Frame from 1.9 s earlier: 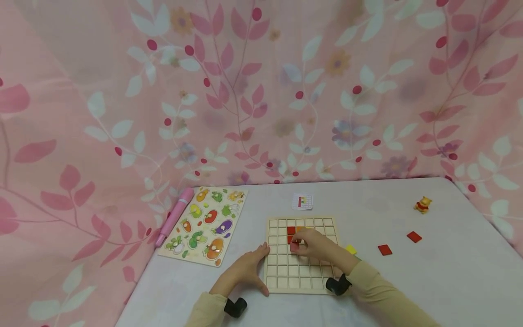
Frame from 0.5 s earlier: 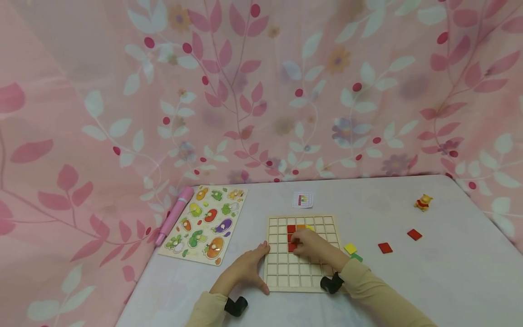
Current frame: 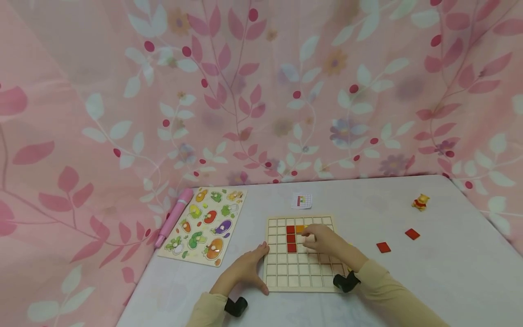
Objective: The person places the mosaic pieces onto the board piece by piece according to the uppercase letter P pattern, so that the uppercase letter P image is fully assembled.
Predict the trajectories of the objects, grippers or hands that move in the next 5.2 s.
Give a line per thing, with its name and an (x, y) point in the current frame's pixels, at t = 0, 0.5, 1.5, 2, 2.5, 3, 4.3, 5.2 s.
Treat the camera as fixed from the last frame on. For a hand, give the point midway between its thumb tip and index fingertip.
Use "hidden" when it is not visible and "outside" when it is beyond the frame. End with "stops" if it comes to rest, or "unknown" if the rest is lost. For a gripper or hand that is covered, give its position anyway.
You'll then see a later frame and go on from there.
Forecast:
red square tile: (383, 247) (383, 247) (383, 247) (384, 247) (383, 247) (380, 243) (328, 231) (296, 252)
right hand: (301, 241) (333, 225) (379, 242) (386, 252) (383, 253) (373, 248) (321, 236) (291, 257)

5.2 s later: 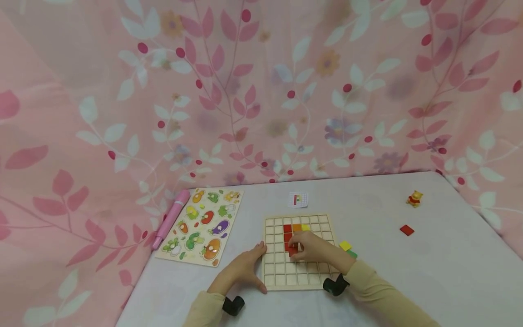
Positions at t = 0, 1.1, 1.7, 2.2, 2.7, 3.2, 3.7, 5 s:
right hand: (288, 255) (285, 260) (286, 258) (304, 255) (333, 242) (363, 229) (369, 231) (403, 231)

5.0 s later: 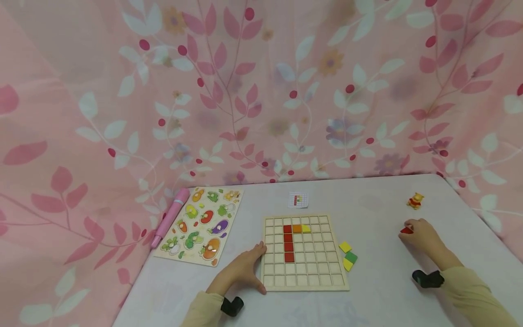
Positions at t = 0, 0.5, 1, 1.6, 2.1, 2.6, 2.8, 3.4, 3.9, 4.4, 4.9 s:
red square tile: (406, 231) (401, 233) (382, 234) (354, 227) (326, 230) (302, 239) (297, 246) (293, 268) stops
right hand: (404, 233) (400, 236) (378, 237) (351, 231) (322, 235) (298, 243) (293, 250) (287, 275) (287, 276) (285, 272) (284, 270)

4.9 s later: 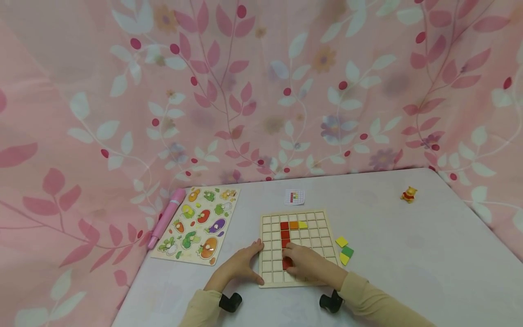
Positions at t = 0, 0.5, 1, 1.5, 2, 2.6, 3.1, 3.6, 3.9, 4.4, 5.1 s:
green square tile: (347, 251) (347, 251) (347, 251) (347, 251) (347, 251) (347, 251) (347, 251) (347, 250) (348, 251) (349, 251) (326, 237)
right hand: (282, 266) (279, 267) (280, 269) (282, 269) (288, 265) (319, 242) (339, 238) (343, 251) (346, 255) (349, 254) (322, 240)

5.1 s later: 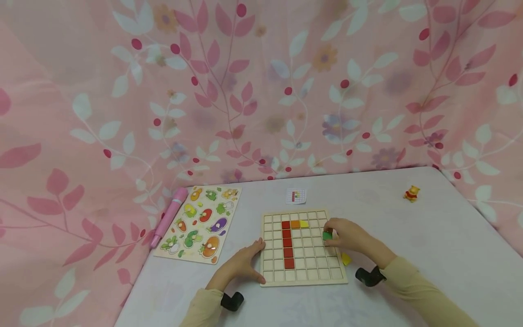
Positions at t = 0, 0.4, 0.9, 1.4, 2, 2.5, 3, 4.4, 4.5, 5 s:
green square tile: (327, 236) (313, 234) (302, 238) (299, 242) stops
right hand: (323, 240) (310, 238) (299, 241) (296, 244) (295, 245) (302, 241) (316, 236) (341, 246) (341, 252) (346, 259)

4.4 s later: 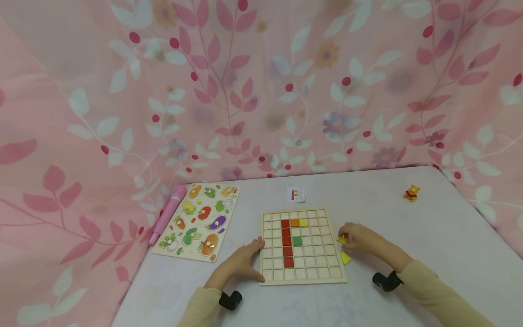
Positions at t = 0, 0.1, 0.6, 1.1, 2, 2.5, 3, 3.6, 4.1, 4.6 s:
yellow quarter-circle tile: (346, 258) (346, 258) (345, 256) (348, 257) (348, 254) (346, 250) (333, 246) (314, 237) (313, 239) (307, 240)
right hand: (340, 245) (341, 251) (345, 259) (346, 258) (345, 258) (341, 254) (329, 250) (310, 240) stops

